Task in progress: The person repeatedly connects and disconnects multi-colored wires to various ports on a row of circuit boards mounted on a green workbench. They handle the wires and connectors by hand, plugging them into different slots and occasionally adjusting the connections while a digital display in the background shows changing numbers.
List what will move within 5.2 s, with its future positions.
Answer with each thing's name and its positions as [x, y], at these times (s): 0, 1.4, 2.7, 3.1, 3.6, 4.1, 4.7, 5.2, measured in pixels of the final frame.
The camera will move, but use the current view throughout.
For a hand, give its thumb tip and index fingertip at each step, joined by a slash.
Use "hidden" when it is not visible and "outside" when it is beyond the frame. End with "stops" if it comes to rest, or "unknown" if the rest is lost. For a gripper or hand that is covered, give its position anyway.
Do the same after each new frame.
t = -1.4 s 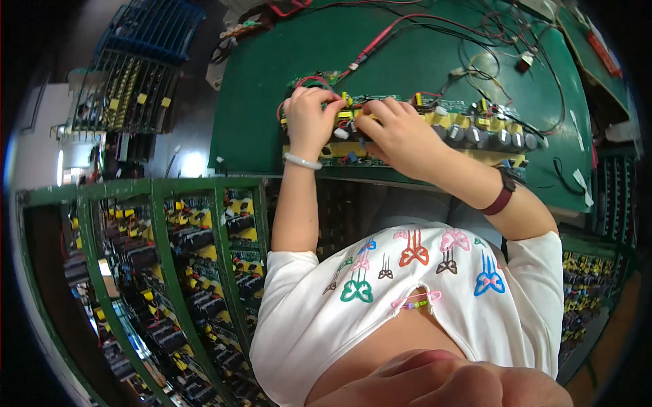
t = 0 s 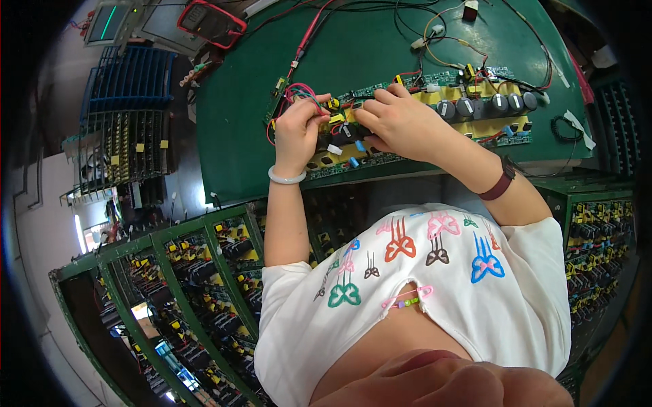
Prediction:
pink looped wire harness: [298, 95] [257, 128] stops
white plug on short black board lead: [334, 150] [334, 150] [334, 150] [366, 125] [314, 83] [315, 80] [338, 89] [344, 94]
white connector on long test cable: [418, 44] [418, 44] [418, 44] [418, 44] [422, 45] [422, 7] [343, 75] [345, 89]
left hand: [319, 115]/[322, 113] [279, 134]/[272, 132] [281, 128]/[280, 129] [311, 137]/[299, 124] [305, 96]/[303, 92] [304, 96]/[304, 86] [324, 100]/[322, 93] [328, 101]/[327, 100]
right hand: [370, 138]/[365, 117] [387, 131]/[374, 112] [391, 130]/[376, 110] [410, 71]/[401, 64] [432, 36]/[429, 33] [424, 13]/[422, 4] [352, 74]/[337, 68] [355, 89]/[338, 81]

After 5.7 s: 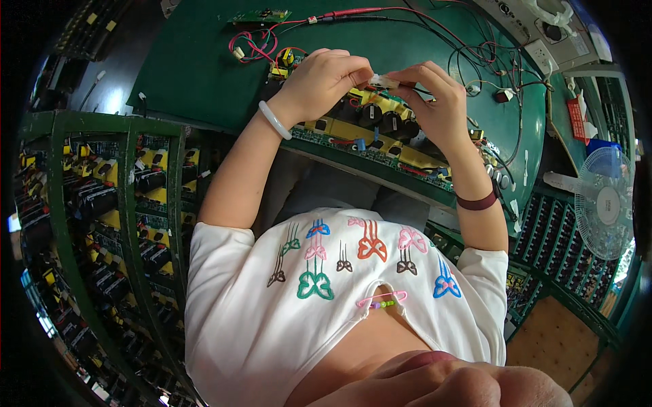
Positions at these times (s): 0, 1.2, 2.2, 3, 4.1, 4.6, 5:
white plug on short black board lead: [376, 79] [389, 92] stops
white connector on long test cable: [390, 82] [398, 96] stops
black test probe with yellow ground lead: hidden hidden hidden [513, 63] [514, 113] [361, 146] [325, 161]
left hand: [368, 73]/[359, 75] [340, 78]/[352, 84] [349, 73]/[362, 73] [459, 97]/[461, 94] [297, 82]/[298, 47] [253, 133]/[247, 127] [271, 140]/[265, 135]
right hand: [398, 87]/[391, 76] [508, 88]/[511, 78] [487, 91]/[490, 82] [502, 74]/[510, 78] [520, 119]/[510, 107] [341, 153]/[347, 145] [310, 162]/[320, 153]

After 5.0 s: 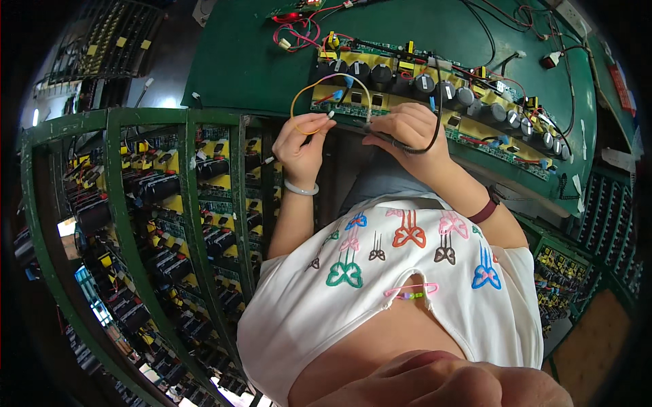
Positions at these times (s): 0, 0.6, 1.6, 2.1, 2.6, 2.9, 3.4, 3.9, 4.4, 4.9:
black test probe with yellow ground lead: [385, 136] [383, 134] [378, 134] [389, 141] [400, 139] [398, 139] [395, 137] [432, 82] [431, 48] [420, 25]
right hand: [370, 138]/[379, 128] [374, 132]/[372, 119] [373, 133]/[370, 122] [384, 136]/[381, 127] [395, 136]/[392, 124] [394, 138]/[391, 124] [389, 139]/[389, 125] [429, 81]/[425, 68] [413, 41]/[421, 44] [400, 22]/[413, 35]

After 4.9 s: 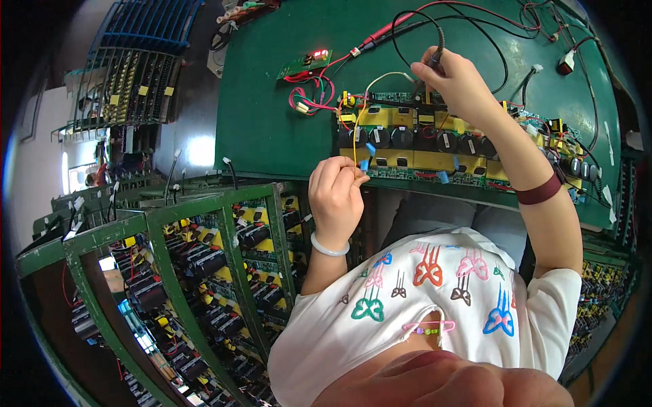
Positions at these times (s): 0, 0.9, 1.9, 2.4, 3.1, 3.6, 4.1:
black test probe with yellow ground lead: [431, 64] [427, 69] [400, 69] [400, 72] [395, 68] [556, 51] [515, 32]
left hand: [362, 176]/[356, 176] [363, 173]/[357, 174] [363, 173]/[357, 174] [362, 173]/[356, 174] [361, 164]/[354, 166] [404, 120]/[402, 108] [427, 38]/[414, 16]
right hand: [411, 66]/[426, 75] [411, 70]/[424, 78] [382, 77]/[394, 80] [383, 78]/[394, 79] [379, 80]/[392, 76] [536, 53]/[538, 52] [507, 28]/[508, 30]

